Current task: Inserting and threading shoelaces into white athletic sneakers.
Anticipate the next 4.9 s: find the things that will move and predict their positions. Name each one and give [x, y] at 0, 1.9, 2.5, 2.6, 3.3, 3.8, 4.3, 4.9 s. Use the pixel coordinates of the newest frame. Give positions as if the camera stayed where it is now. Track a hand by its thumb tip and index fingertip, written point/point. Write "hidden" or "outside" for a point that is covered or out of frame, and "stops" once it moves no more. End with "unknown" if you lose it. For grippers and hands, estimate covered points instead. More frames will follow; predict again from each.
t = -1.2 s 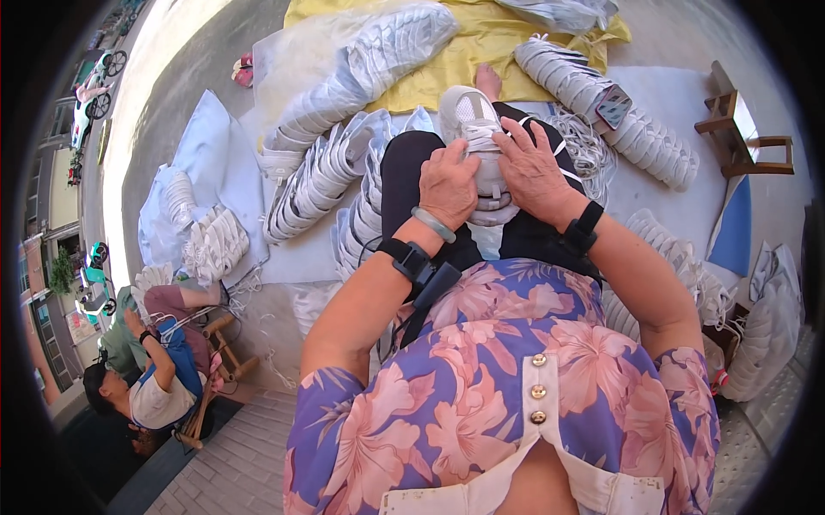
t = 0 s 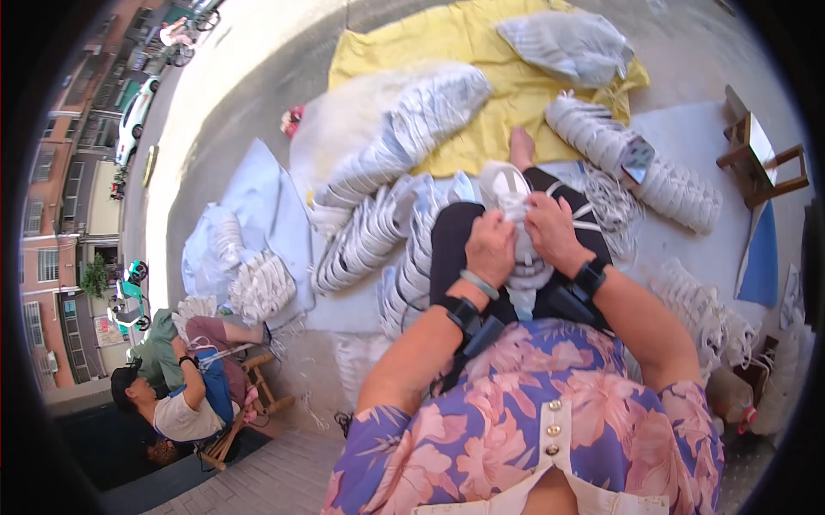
white shoelace: [514, 206] [501, 229] [509, 231] [509, 232] [513, 228] [515, 219] stops
left hand: [514, 235]/[513, 227] [354, 255]/[353, 258] [283, 291]/[280, 293] [275, 292]/[272, 296] [448, 284]/[451, 298] [486, 209]/[489, 220] [478, 226]/[483, 234] [494, 233]/[495, 242]
right hand: [530, 225]/[529, 223] [544, 219]/[548, 214] [649, 230]/[643, 224] [658, 224]/[654, 218] [603, 264]/[601, 276] [540, 216]/[541, 224] [541, 220]/[543, 228] [541, 227]/[549, 229]

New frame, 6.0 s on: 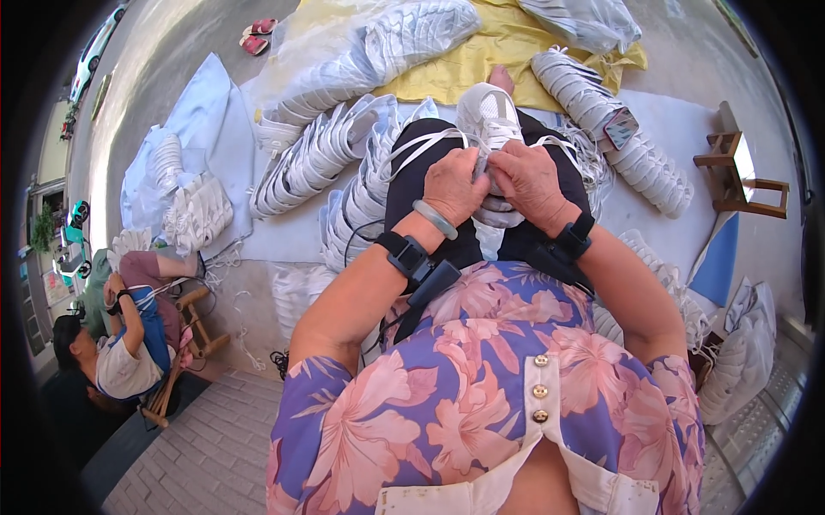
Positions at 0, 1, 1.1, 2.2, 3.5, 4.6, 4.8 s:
white shoelace: [494, 139] [505, 157] [505, 156] [505, 156] [522, 153] [491, 156] [489, 155]
left hand: [484, 178]/[476, 153] [482, 175]/[480, 157] [479, 171]/[476, 154] [467, 152]/[457, 155] [507, 164]/[508, 155] [409, 197]/[404, 176] [447, 185]/[447, 173]
right hand: [496, 170]/[494, 166] [627, 268]/[633, 268] [626, 269]/[632, 268] [559, 226]/[563, 222] [518, 172]/[509, 160] [517, 181]/[522, 159] [516, 181]/[521, 161]

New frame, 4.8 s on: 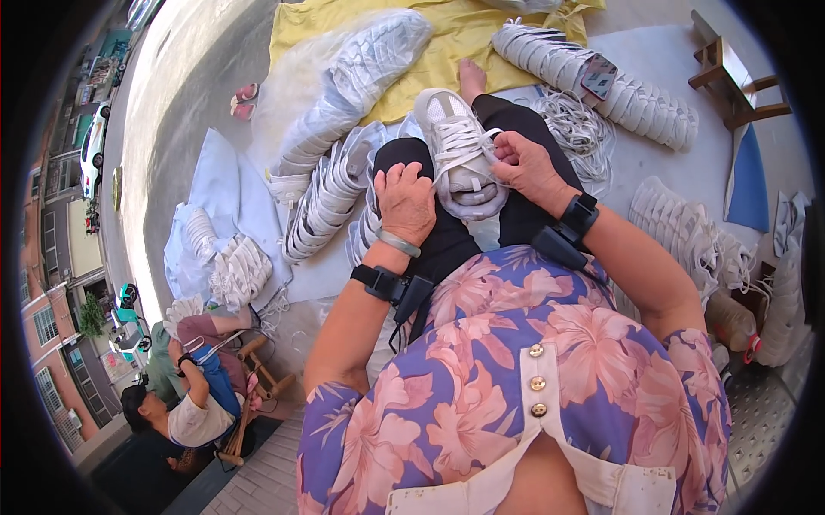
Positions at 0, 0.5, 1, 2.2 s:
left hand: [430, 193]/[426, 181] [393, 226]/[387, 224] [351, 220]/[346, 219] [482, 164]/[487, 160]
right hand: [494, 168]/[494, 147] [496, 176]/[501, 149] [580, 142]/[584, 141] [495, 143]/[490, 151]

